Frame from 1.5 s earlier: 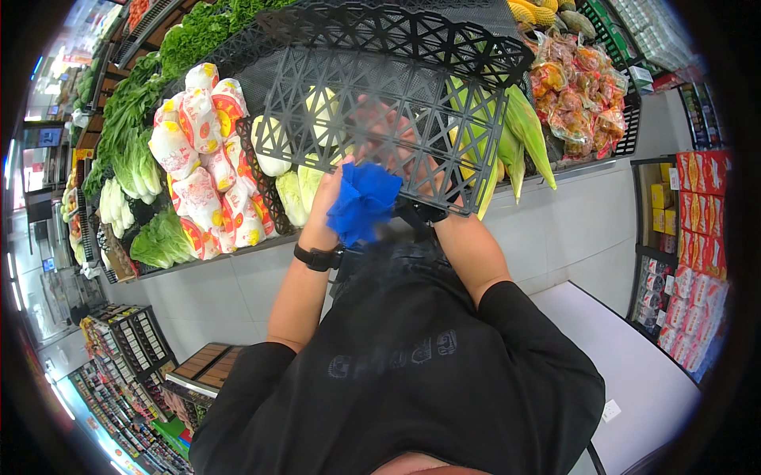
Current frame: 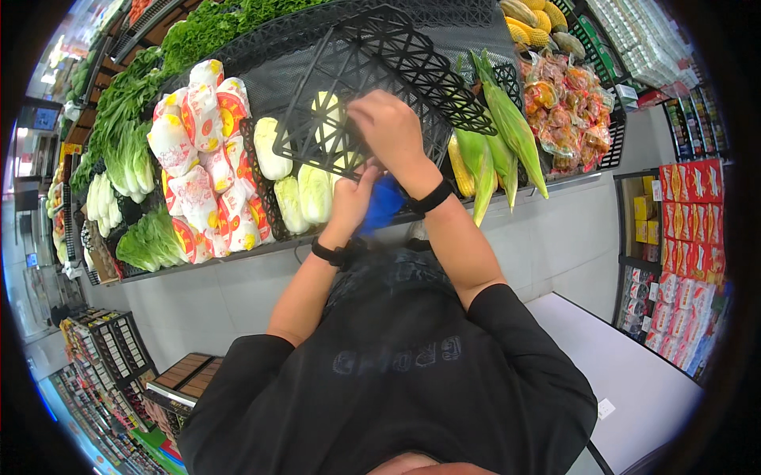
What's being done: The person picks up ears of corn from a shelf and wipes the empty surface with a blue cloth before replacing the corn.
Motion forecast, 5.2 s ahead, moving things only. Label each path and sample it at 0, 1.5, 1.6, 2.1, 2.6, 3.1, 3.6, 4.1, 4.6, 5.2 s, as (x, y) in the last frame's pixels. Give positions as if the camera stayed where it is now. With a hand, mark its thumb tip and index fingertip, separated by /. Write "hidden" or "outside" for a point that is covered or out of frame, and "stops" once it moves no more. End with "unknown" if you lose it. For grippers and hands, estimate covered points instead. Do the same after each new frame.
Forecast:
black plastic lattice divider: (378, 93) (327, 125) (331, 123) (335, 118) (345, 122) (336, 128) (368, 137) (409, 135) (421, 135) (453, 149)
blue cloth: (380, 204) (336, 210) (341, 212) (352, 216) (358, 216) (343, 214) (346, 215) (282, 172) (379, 140) (366, 147)
left hand: (373, 168)/(377, 159) (318, 179)/(326, 172) (323, 180)/(330, 173) (341, 184)/(347, 175) (345, 183)/(348, 177) (328, 181)/(334, 175) (333, 176)/(352, 178) (271, 165)/(283, 147) (362, 169)/(366, 127) (347, 164)/(345, 134)
right hand: (356, 115)/(356, 110) (405, 151)/(402, 143) (388, 150)/(385, 142) (384, 155)/(379, 145) (408, 158)/(409, 155) (429, 162)/(431, 154) (430, 178)/(417, 158) (441, 212)/(451, 176) (451, 219)/(455, 172) (503, 203)/(483, 165)

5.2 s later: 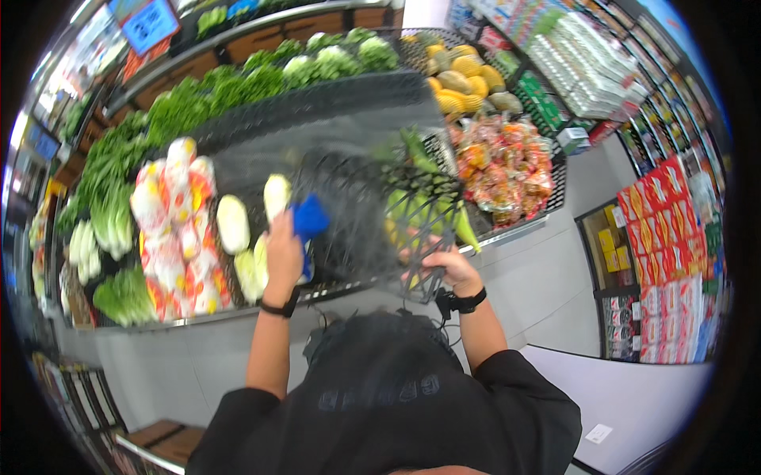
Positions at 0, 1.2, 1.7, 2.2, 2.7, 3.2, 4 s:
black plastic lattice divider: (378, 220) (339, 218) (339, 218) (339, 218) (339, 218) (339, 218) (325, 215)
blue cloth: (308, 223) (332, 321) (351, 318) (383, 286) (321, 279) (331, 272) (379, 254)
left hand: (292, 238)/(290, 212) (320, 301)/(308, 285) (341, 288)/(353, 291) (337, 288)/(328, 274) (308, 266)/(327, 258) (317, 259)/(333, 255) (328, 281)/(320, 264)
right hand: (430, 263)/(411, 232) (350, 256)/(347, 262) (343, 283)/(336, 288) (384, 276)/(378, 267) (338, 286)/(331, 272) (346, 274)/(342, 261) (384, 243)/(385, 234)

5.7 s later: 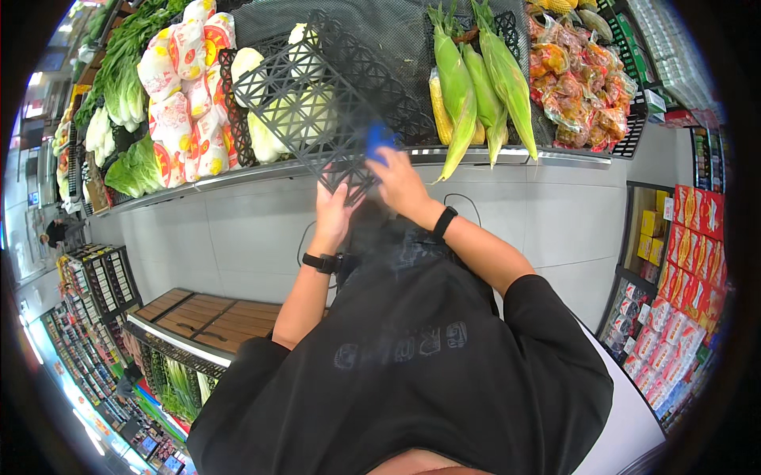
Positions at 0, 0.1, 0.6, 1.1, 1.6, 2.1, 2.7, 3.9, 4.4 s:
black plastic lattice divider: (331, 104) (331, 104) (329, 105) (330, 104) (325, 107) (329, 94) (345, 92) (319, 103) (324, 101)
blue cloth: (379, 144) (364, 165) (408, 172) (404, 167) (390, 173) (377, 189) (382, 140) (323, 135) (371, 132)
left hand: (346, 184)/(335, 164) (345, 184)/(335, 163) (345, 185)/(335, 164) (346, 182)/(336, 160) (341, 177)/(337, 160) (364, 188)/(349, 157) (388, 178)/(359, 150) (353, 184)/(326, 152) (349, 181)/(324, 159)
right hand: (391, 178)/(377, 158) (381, 194)/(365, 177) (412, 176)/(408, 155) (407, 164)/(407, 145) (389, 169)/(389, 155) (378, 187)/(366, 169) (389, 142)/(380, 123) (338, 159)/(323, 146) (379, 132)/(372, 121)

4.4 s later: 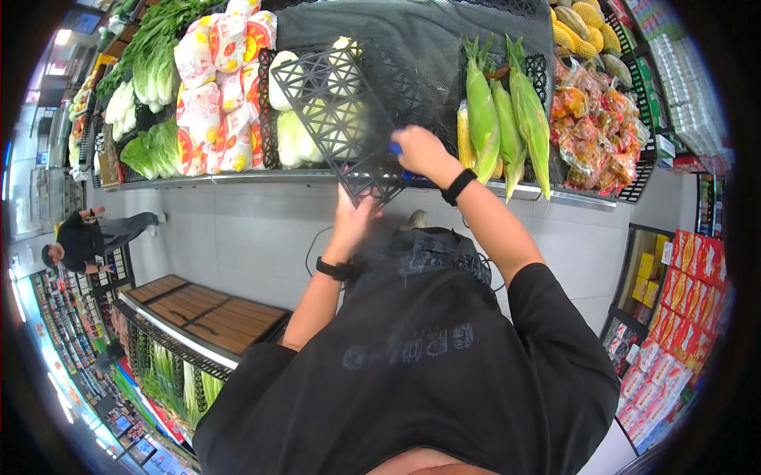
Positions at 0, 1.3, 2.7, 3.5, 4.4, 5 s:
black plastic lattice divider: (360, 116) (362, 114) (359, 118) (364, 126) (372, 129) (373, 127)
blue cloth: (397, 152) (360, 108) (392, 154) (400, 144) (421, 189) (383, 103)
left hand: (371, 197)/(349, 172) (368, 192)/(353, 168) (341, 156)/(342, 145) (357, 151)/(353, 131) (362, 155)/(361, 134) (362, 158)/(362, 138)
right hand: (405, 154)/(399, 142) (369, 119)/(365, 101) (406, 168)/(398, 154) (401, 139)/(401, 125) (421, 192)/(422, 171) (388, 103)/(391, 101)

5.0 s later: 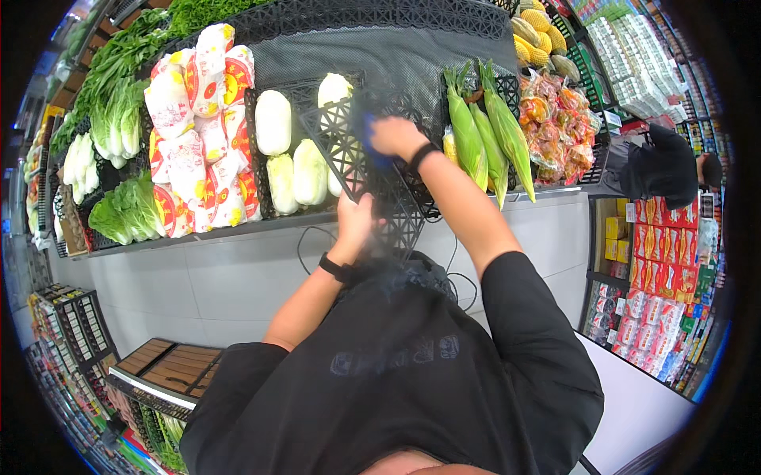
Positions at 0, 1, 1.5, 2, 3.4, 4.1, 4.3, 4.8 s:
black plastic lattice divider: (375, 164) (389, 175) (370, 180) (373, 190) (370, 185) stops
blue cloth: (373, 138) (419, 215) (360, 119) (379, 164) (342, 137) (326, 143) (351, 131) (320, 131)
left hand: (370, 196)/(363, 176) (373, 195)/(369, 174) (354, 205)/(341, 182) (359, 212)/(344, 190) (357, 215)/(345, 192) (358, 214)/(349, 195) stops
right hand: (380, 138)/(379, 134) (416, 198)/(415, 193) (369, 117)/(361, 99) (377, 158)/(373, 146) (343, 126)/(337, 121) (334, 137)/(327, 129) (347, 125)/(342, 120) (327, 135)/(321, 125)

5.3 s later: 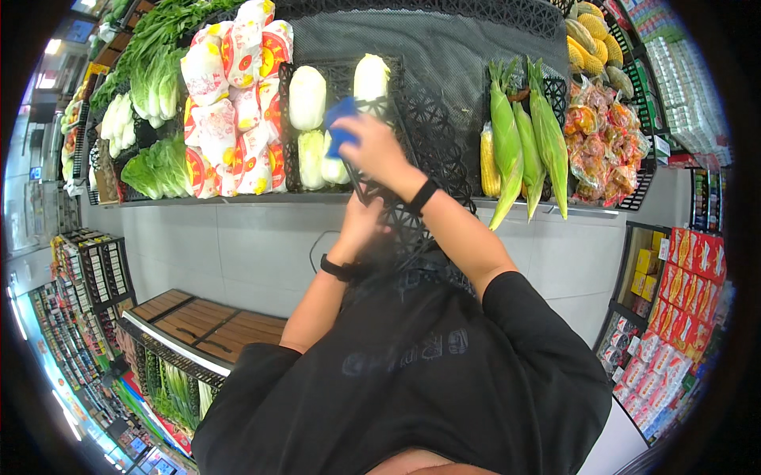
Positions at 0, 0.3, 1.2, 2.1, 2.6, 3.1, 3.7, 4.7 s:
black plastic lattice divider: (396, 176) (394, 174) (393, 163) (402, 162) (402, 157) (414, 138) (397, 157) (420, 193)
blue cloth: (341, 127) (377, 119) (347, 121) (366, 164) (381, 227) (405, 208) (465, 116) (413, 138)
left hand: (381, 199)/(375, 179) (382, 197)/(374, 175) (372, 186)/(363, 164) (340, 164)/(374, 157) (377, 175)/(383, 166) (389, 148)/(396, 141) (374, 169)/(375, 158) (392, 210)/(392, 168)
right hand: (350, 141)/(344, 123) (381, 126)/(381, 105) (351, 158)/(346, 142) (372, 193)/(365, 179) (398, 254)/(385, 244) (420, 234)/(410, 222) (467, 133)/(476, 101) (422, 143)/(414, 126)

